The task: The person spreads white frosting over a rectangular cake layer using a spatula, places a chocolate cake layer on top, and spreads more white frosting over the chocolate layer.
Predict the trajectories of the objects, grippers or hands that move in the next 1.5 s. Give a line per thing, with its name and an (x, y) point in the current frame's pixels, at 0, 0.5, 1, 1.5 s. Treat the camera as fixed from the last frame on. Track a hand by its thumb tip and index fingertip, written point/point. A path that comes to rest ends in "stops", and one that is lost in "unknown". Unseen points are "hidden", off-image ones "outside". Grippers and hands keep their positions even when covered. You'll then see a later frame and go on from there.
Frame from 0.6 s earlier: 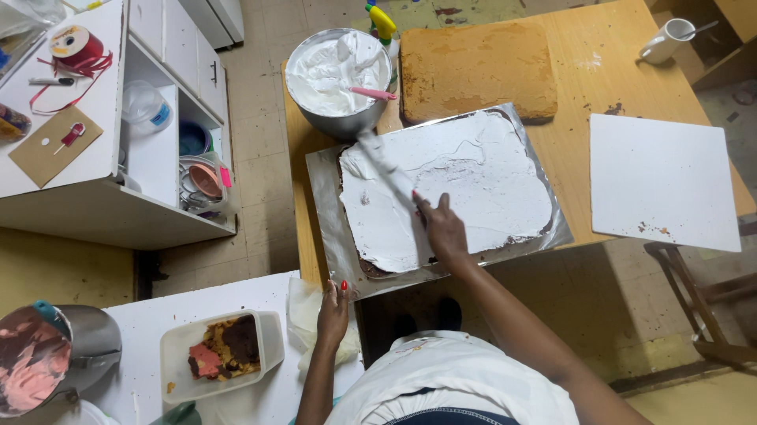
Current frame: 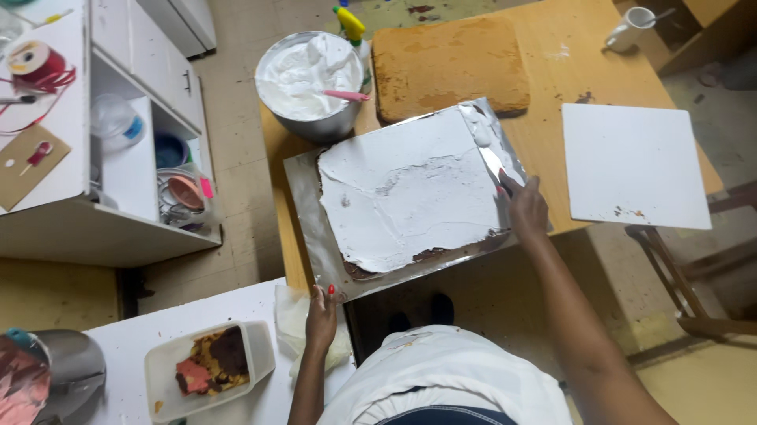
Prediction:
metal icing spatula: (493, 164) (503, 162) (421, 245) (397, 252)
right hand: (496, 190)/(507, 184) (507, 184)/(518, 182) (465, 278)/(452, 260) (443, 297)/(429, 276)

